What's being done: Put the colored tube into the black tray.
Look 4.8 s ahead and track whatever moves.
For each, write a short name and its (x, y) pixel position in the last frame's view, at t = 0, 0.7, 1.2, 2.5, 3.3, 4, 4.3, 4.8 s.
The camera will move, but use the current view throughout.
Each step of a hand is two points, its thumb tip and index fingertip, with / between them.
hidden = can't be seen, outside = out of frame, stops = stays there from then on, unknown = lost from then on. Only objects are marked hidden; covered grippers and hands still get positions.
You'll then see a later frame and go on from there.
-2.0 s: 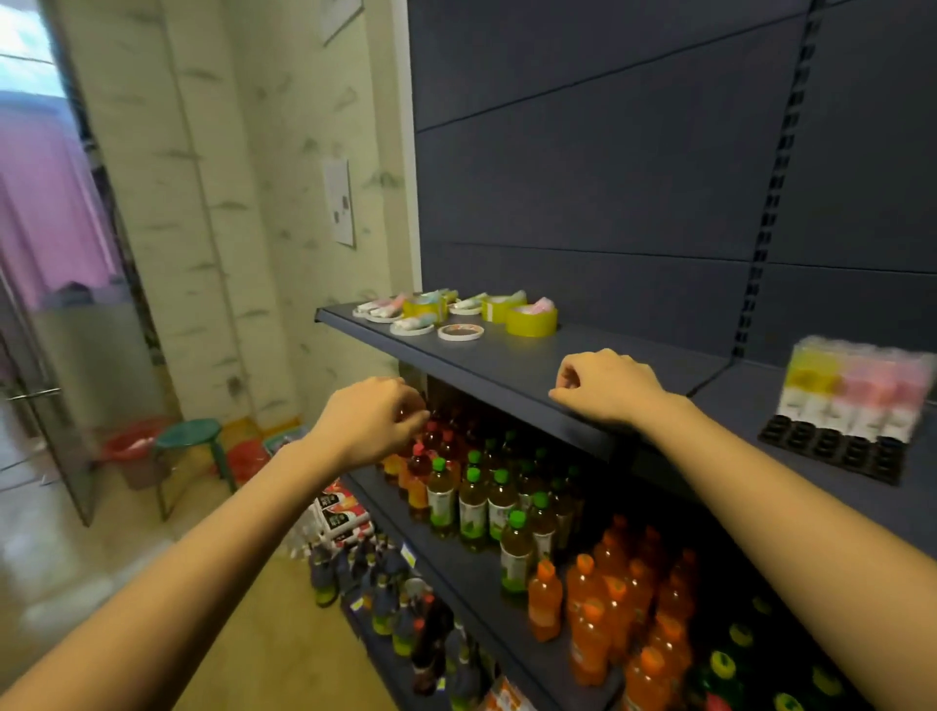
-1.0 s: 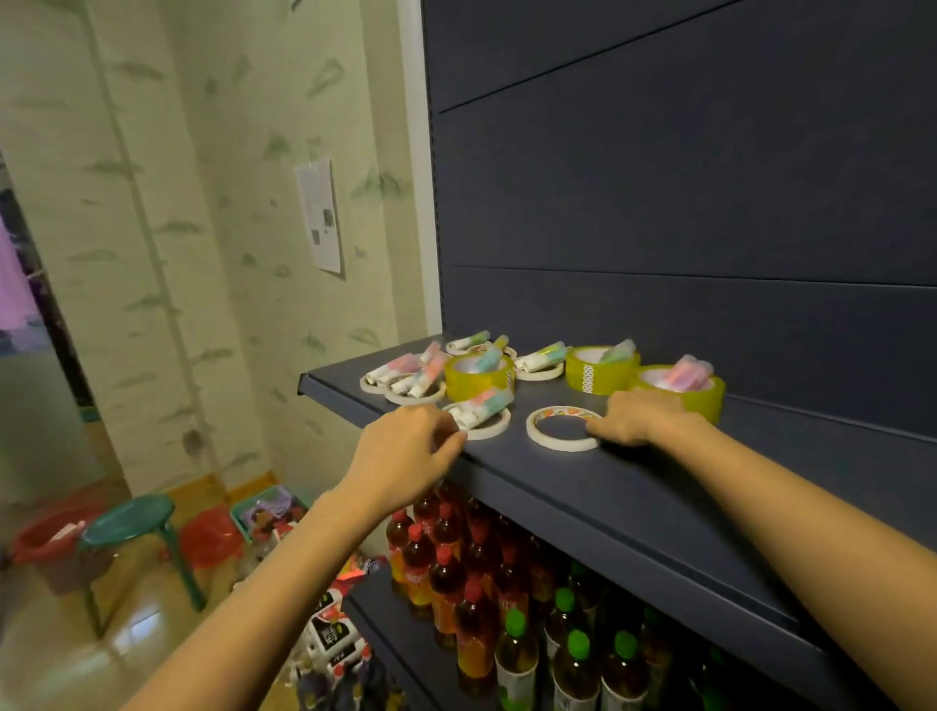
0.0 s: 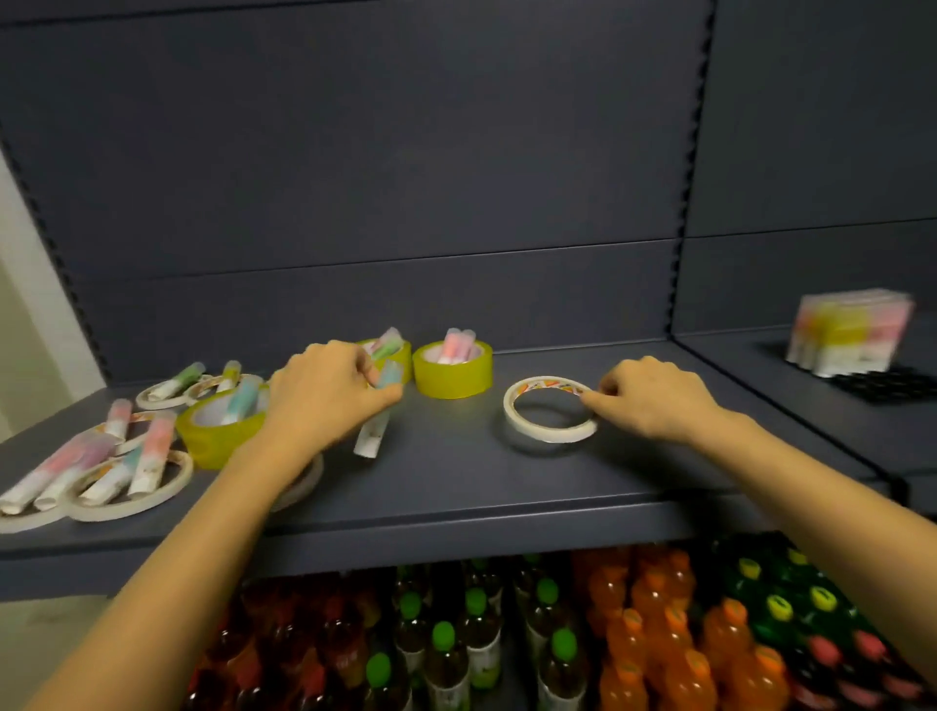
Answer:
thin white tape roll: (550, 409) outside outside outside outside hidden hidden hidden
teal and white tube: (378, 410) (899, 376) outside hidden (905, 329) stops
left hand: (400, 381)/(373, 390) (911, 362)/(898, 355) outside outside/(902, 272) outside outside outside (729, 645)/(626, 612)
right hand: (571, 382)/(603, 412) outside outside outside outside outside outside (704, 468)/(681, 461)

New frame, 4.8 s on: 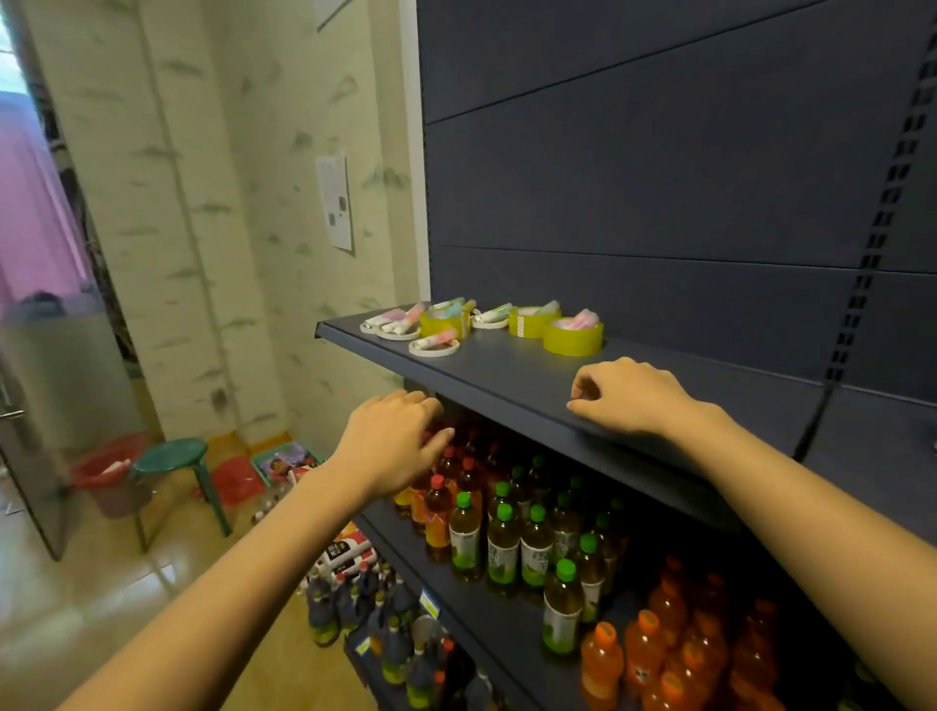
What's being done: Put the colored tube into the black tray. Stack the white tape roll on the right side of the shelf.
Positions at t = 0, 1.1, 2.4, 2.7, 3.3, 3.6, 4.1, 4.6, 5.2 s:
pink and white tube: (578, 320) (578, 320) (700, 334) (831, 391) outside outside outside stops
purple and white tube: (589, 320) (585, 325) (797, 375) outside outside outside outside stops
left hand: (457, 420)/(445, 400) (528, 306)/(532, 299) (713, 330)/(709, 308) (848, 383)/(843, 364) outside outside outside (837, 383)/(819, 351) (490, 358)/(487, 352)
right hand: (563, 395)/(568, 395) (569, 317)/(592, 322) (789, 346)/(812, 335) outside outside outside outside outside (583, 356)/(581, 350)

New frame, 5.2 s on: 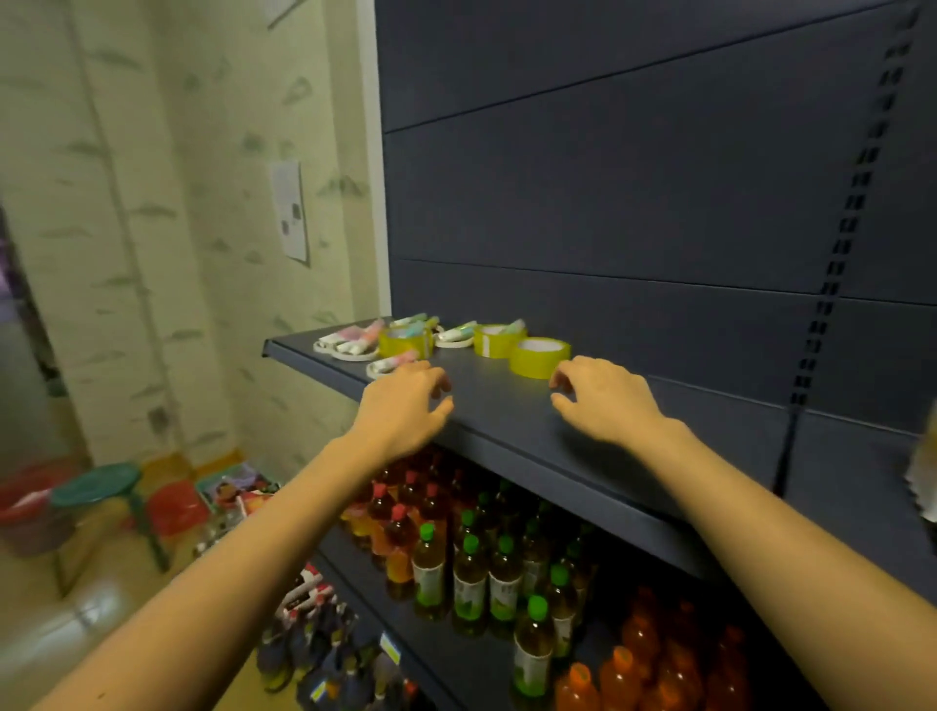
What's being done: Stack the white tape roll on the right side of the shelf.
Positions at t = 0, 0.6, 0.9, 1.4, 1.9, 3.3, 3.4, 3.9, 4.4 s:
pink and white tube: (392, 364) (392, 364) (392, 364) (405, 342) (449, 319) outside outside outside outside
thin white tape roll: (385, 372) (385, 372) (385, 372) (385, 372) (410, 360) (830, 531) (859, 534) (919, 507) outside
left hand: (452, 389)/(449, 381) (341, 365)/(342, 367) (341, 353)/(343, 357) (378, 350)/(370, 355) (407, 346)/(393, 347) (794, 482)/(764, 487) (819, 483)/(790, 488) (864, 460)/(841, 467) (897, 460)/(875, 468)
right hand: (552, 385)/(550, 378) (411, 358)/(420, 368) (401, 336)/(413, 360) (410, 317)/(418, 333) (474, 297)/(480, 309) outside outside outside outside

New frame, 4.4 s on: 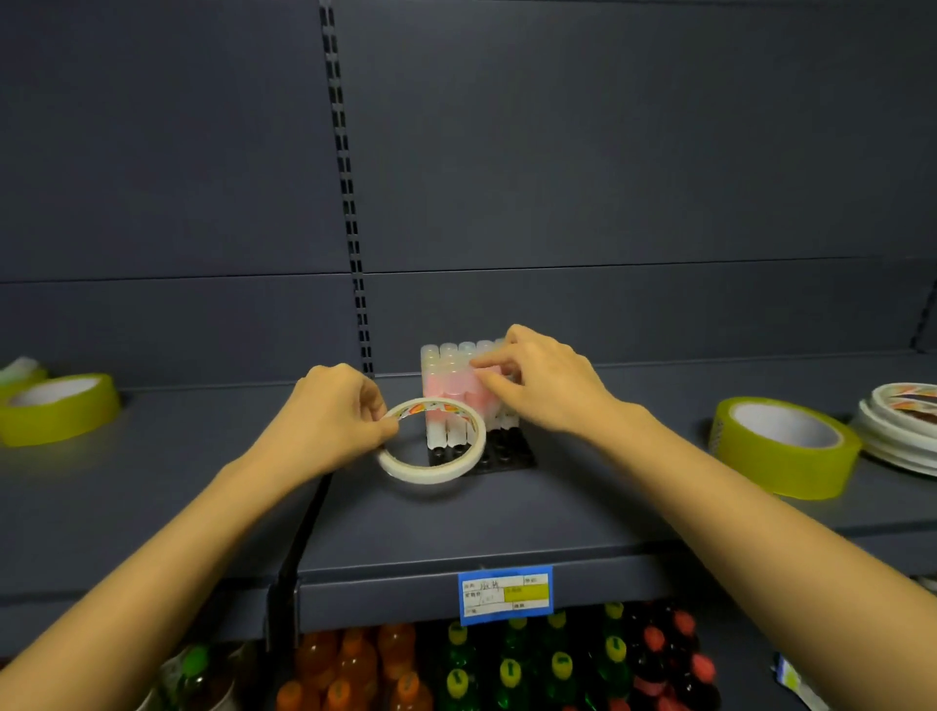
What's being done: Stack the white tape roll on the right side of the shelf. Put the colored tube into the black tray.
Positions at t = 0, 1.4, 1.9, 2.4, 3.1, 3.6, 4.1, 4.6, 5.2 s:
thin white tape roll: (430, 440) outside outside stops
green and white tube: (12, 376) (12, 376) (12, 376) (12, 376) (12, 376) (12, 376) (12, 376) outside (54, 343)
left hand: (389, 416)/(378, 429) outside/(936, 379) (801, 343)/(760, 339) (330, 589)/(270, 592) outside outside outside outside outside
right hand: (477, 361)/(468, 359) outside (902, 339)/(867, 335) (507, 475)/(477, 463) outside outside outside/(34, 358) outside (40, 315)/(62, 308)

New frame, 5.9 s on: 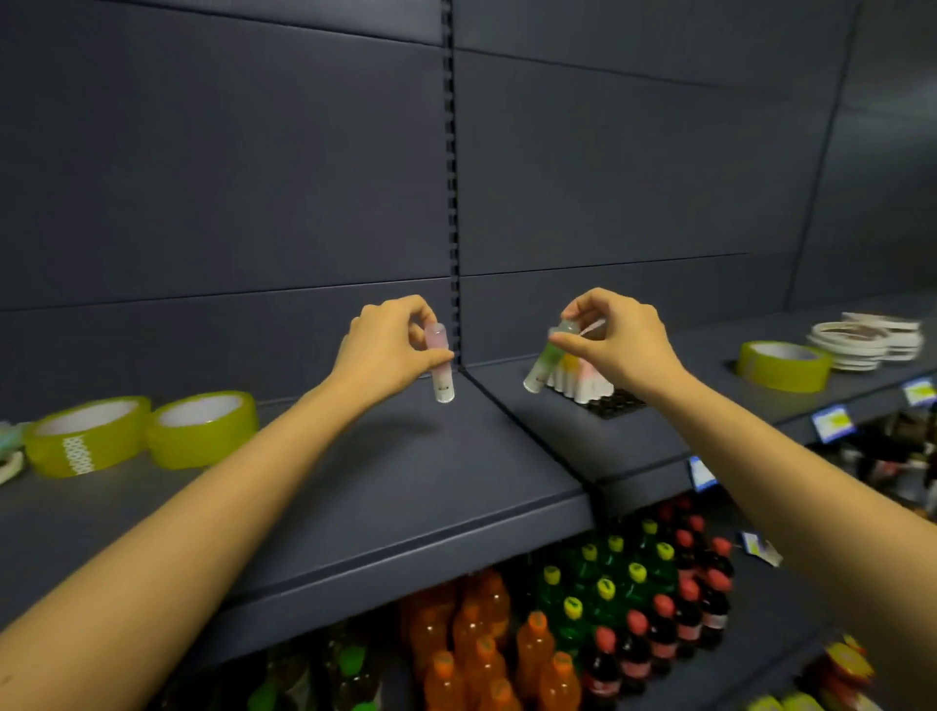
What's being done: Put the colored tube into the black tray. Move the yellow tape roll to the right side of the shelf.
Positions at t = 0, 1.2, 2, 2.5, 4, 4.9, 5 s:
green and white tube: (549, 359) (658, 351) (630, 352) stops
purple and white tube: (439, 362) (627, 360) (617, 358) stops
yellow tape roll with patterned strip: (88, 435) (88, 435) (88, 435) (88, 435) (96, 433) (256, 412) (318, 412)
yellow tape roll: (202, 428) (202, 428) (202, 428) (202, 428) (227, 420) (355, 413) (409, 411)
left hand: (450, 356)/(434, 338) (641, 344)/(634, 337) (598, 327)/(583, 323) (434, 476)/(392, 474) (49, 406)/(20, 443) (228, 395)/(207, 425) (287, 392)/(269, 419)
right hand: (549, 333)/(563, 320) (664, 338)/(670, 323) (649, 315)/(627, 316) (492, 406)/(467, 399) (255, 387)/(279, 402) (405, 381)/(427, 401) (458, 381)/(477, 406)

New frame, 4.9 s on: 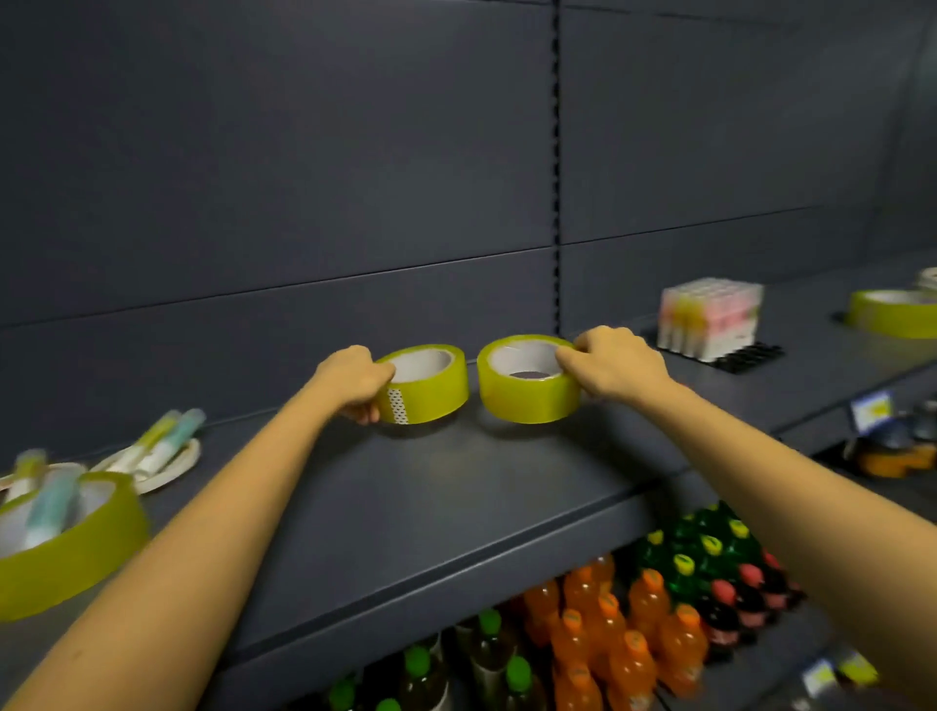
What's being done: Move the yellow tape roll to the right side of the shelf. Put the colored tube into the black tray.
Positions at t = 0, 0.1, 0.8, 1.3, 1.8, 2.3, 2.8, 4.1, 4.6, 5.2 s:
yellow tape roll with patterned strip: (422, 384) (482, 381) (870, 349) (891, 316) (881, 319) (907, 316) hidden hidden hidden hidden
yellow tape roll: (529, 378) (587, 372) outside outside outside outside hidden hidden hidden hidden
left hand: (386, 371)/(376, 400) (443, 364)/(435, 390) (805, 333)/(813, 360) (828, 307)/(831, 327) (806, 297)/(780, 314) (812, 297)/(787, 301) (834, 483)/(812, 515) outside outside outside
right hand: (560, 346)/(577, 366) (620, 342)/(637, 366) outside outside (936, 258)/(933, 274) (878, 262)/(850, 263) (803, 406)/(757, 398) outside outside outside

